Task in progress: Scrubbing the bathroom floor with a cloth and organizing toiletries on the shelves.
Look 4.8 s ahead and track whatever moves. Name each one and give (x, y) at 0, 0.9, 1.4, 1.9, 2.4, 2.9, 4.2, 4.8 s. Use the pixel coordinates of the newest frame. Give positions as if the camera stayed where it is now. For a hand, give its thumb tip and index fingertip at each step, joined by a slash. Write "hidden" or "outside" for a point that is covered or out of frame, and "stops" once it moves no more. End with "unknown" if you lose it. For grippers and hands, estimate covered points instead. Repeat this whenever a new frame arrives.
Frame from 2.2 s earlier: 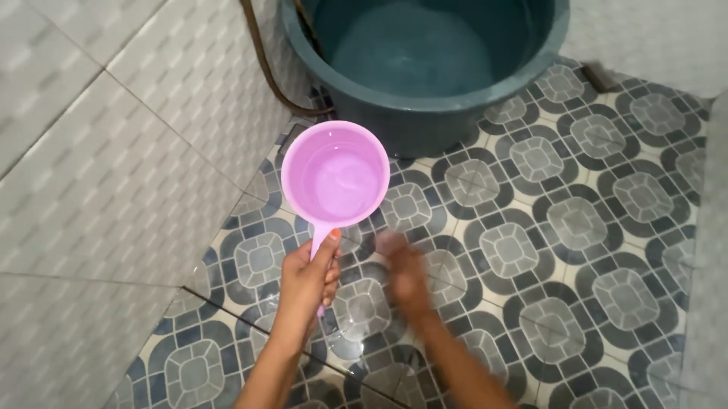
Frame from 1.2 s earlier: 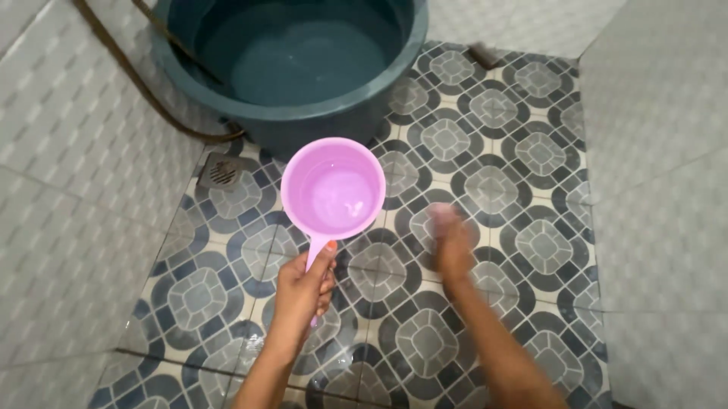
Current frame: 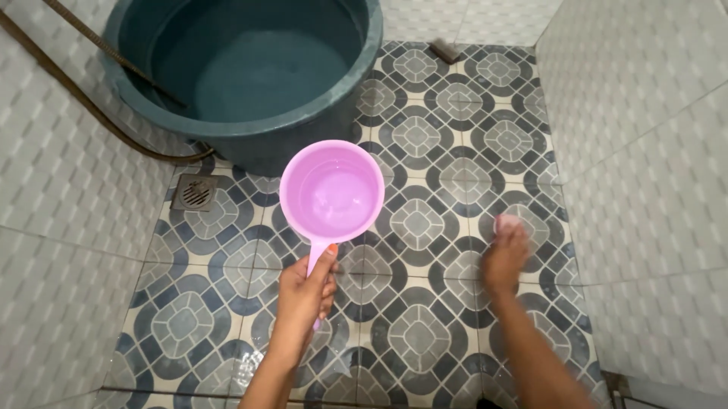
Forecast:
pink plastic water dipper: (332, 195) (351, 192) (362, 183) (366, 189) (392, 186) (389, 190) (413, 159) (419, 160)
pink-red scrub brush: (507, 226) (498, 226) (278, 310) (469, 229) (469, 242) (469, 256) (335, 225) (458, 217)
left hand: (331, 250)/(334, 274) (345, 244)/(347, 265) (355, 238)/(357, 259) (357, 245)/(357, 268) (377, 242)/(375, 264) (376, 243)/(375, 266) (398, 213)/(395, 235) (405, 213)/(401, 236)
right hand: (493, 241)/(502, 223) (482, 247)/(487, 217) (302, 312)/(302, 292) (464, 250)/(461, 222) (328, 306)/(328, 289) (460, 271)/(466, 252) (351, 232)/(369, 212) (452, 234)/(453, 215)

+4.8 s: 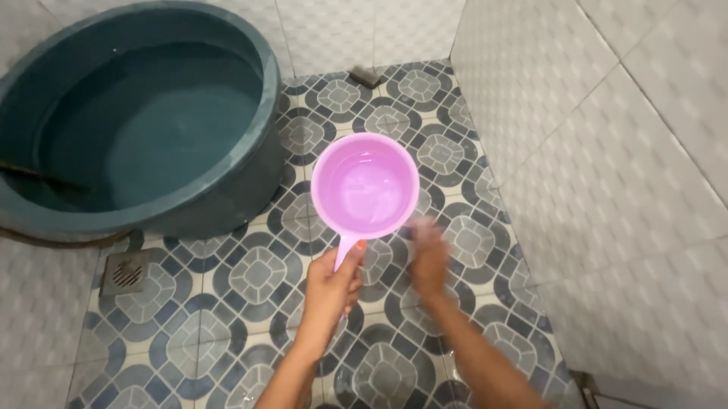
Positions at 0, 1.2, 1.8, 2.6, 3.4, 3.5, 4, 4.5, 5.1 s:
pink plastic water dipper: (364, 190) (390, 234) (353, 245) (210, 311) (171, 346) (168, 351) (203, 346) (203, 329) (203, 308)
pink-red scrub brush: (423, 228) (312, 321) (413, 253) (406, 225) (307, 305) (326, 275) (302, 314) (310, 307) (307, 305)
left hand: (359, 247)/(361, 270) (377, 278)/(376, 298) (346, 289)/(348, 309) (239, 356)/(252, 376) (218, 375)/(235, 395) (218, 377)/(235, 397) (247, 375)/(239, 385) (240, 365)/(230, 371) (229, 362)/(210, 348)
right hand: (421, 247)/(418, 228) (331, 346)/(340, 321) (410, 276)/(406, 259) (398, 245)/(387, 222) (305, 322)/(290, 308) (329, 296)/(314, 272) (292, 277)/(277, 288) (303, 285)/(287, 298) (304, 286)/(288, 301)

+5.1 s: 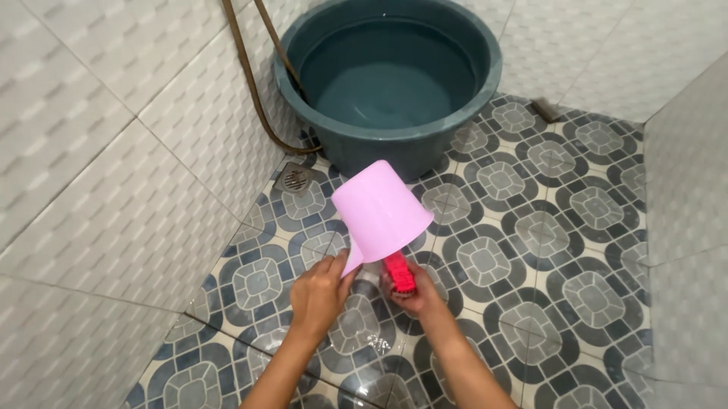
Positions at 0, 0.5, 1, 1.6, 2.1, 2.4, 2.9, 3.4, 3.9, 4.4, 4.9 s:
pink plastic water dipper: (380, 214) (402, 158) (388, 3) outside stops
pink-red scrub brush: (399, 274) (406, 256) (421, 199) (433, 88) outside outside outside outside outside outside outside
left hand: (354, 270)/(347, 251) (384, 225)/(370, 223) (378, 44)/(353, 60) (390, 77)/(384, 78) outside outside outside outside outside outside outside
right hand: (404, 258)/(386, 261) (414, 241)/(393, 243) (428, 184)/(412, 193) (430, 68)/(426, 74) outside outside outside outside outside outside outside

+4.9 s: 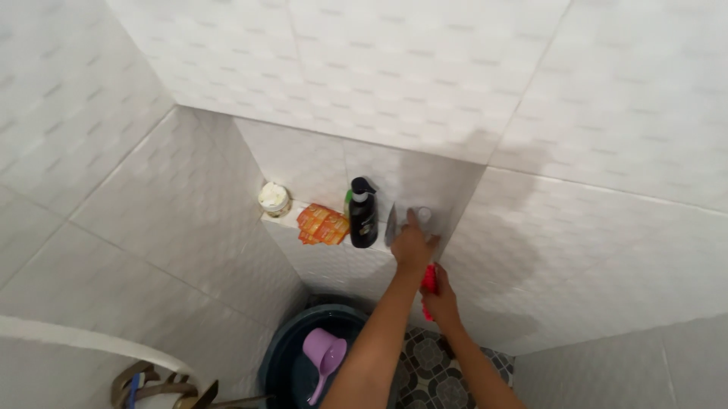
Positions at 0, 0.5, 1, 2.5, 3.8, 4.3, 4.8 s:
pink-red scrub brush: (429, 289) (434, 300) (426, 288) (414, 279) (394, 301) (376, 303) (378, 294)
clear bottle with blue label: (422, 220) (437, 234) (415, 233) (426, 255) stops
strip of orange sachets: (321, 225) (321, 225) (321, 225) (321, 225) (356, 241) (352, 245) (356, 249)
left hand: (435, 236)/(408, 210) (451, 246)/(425, 218) (429, 245)/(405, 221) (387, 251)/(371, 220) (357, 236)/(352, 239) (356, 234)/(350, 244) (359, 245)/(353, 251)
right hand: (422, 285)/(435, 260) (426, 291)/(438, 269) (414, 285)/(430, 264) (398, 263)/(429, 247) (394, 273)/(408, 277) (367, 283)/(372, 271) (365, 279)/(372, 261)

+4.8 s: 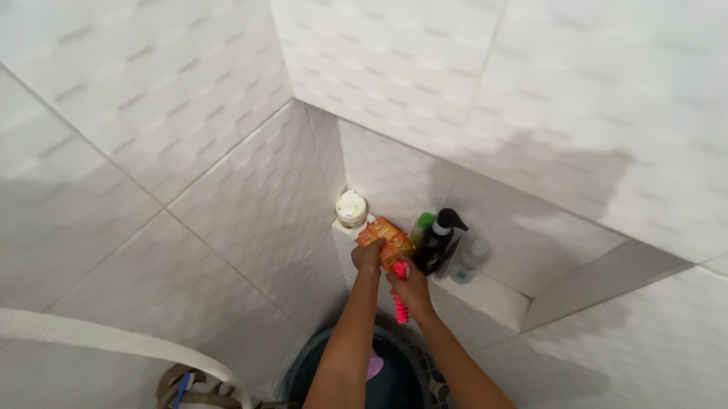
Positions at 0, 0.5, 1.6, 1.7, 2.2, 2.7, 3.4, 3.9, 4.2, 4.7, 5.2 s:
pink-red scrub brush: (400, 292) (407, 287) (467, 298) (462, 296) (463, 286) (471, 293) (468, 277) (514, 273) (527, 283) (480, 325) (399, 374)
strip of orange sachets: (384, 241) (378, 255) (447, 269) (444, 269) (446, 266) (452, 269) (434, 310) (436, 331) (456, 351) outside outside
small orange sachet: hidden (405, 229) (405, 229) (430, 215) (426, 217) (429, 244) hidden hidden hidden hidden hidden
small toothpaste tube: hidden (378, 221) (466, 247) (461, 248) (455, 251) (468, 241) (436, 250) (486, 258) (499, 280) (454, 340) (367, 381)
left hand: (383, 239)/(376, 245) (379, 254)/(378, 248) (430, 238)/(429, 236) (431, 220)/(418, 214) (414, 218)/(405, 217) (409, 245)/(416, 247) (420, 277)/(415, 268) (421, 289)/(417, 280) (433, 299)/(427, 290) (434, 354)/(420, 339) outside/(331, 400)
right hand: (388, 275)/(397, 257) (395, 269)/(403, 252) (455, 272)/(462, 267) (453, 274)/(459, 267) (452, 276)/(458, 270) (459, 271)/(466, 267) (437, 256)/(442, 247) (501, 235)/(503, 225) (507, 254)/(509, 227) (445, 310)/(438, 287) (374, 351)/(374, 341)

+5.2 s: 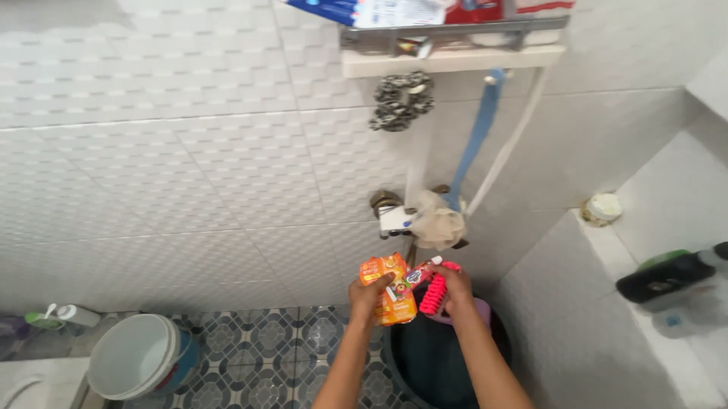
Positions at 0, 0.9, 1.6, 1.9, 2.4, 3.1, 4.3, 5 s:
pink-red scrub brush: (437, 290) (442, 222) (441, 222) (433, 220) (432, 219) (437, 226) (429, 219) (416, 254)
strip of orange sachets: (388, 289) (334, 260) (382, 246) stops
small toothpaste tube: (413, 279) (431, 209) (428, 216) (423, 212) (421, 214) (431, 221) (418, 210) (420, 210)
blue-handled bath loofah: (461, 170) (467, 138) (469, 150) (464, 149) (465, 147) (462, 146) (469, 148) (480, 174)
left hand: (393, 274)/(389, 268) (335, 248)/(334, 242) (385, 233)/(385, 227) (388, 234)/(387, 229) stops
right hand: (431, 264)/(433, 260) (445, 195)/(457, 196) (441, 196)/(457, 196) (434, 193)/(451, 192) (429, 194)/(445, 189) (428, 196)/(443, 189) (427, 191)/(435, 188) (394, 234)/(402, 232)

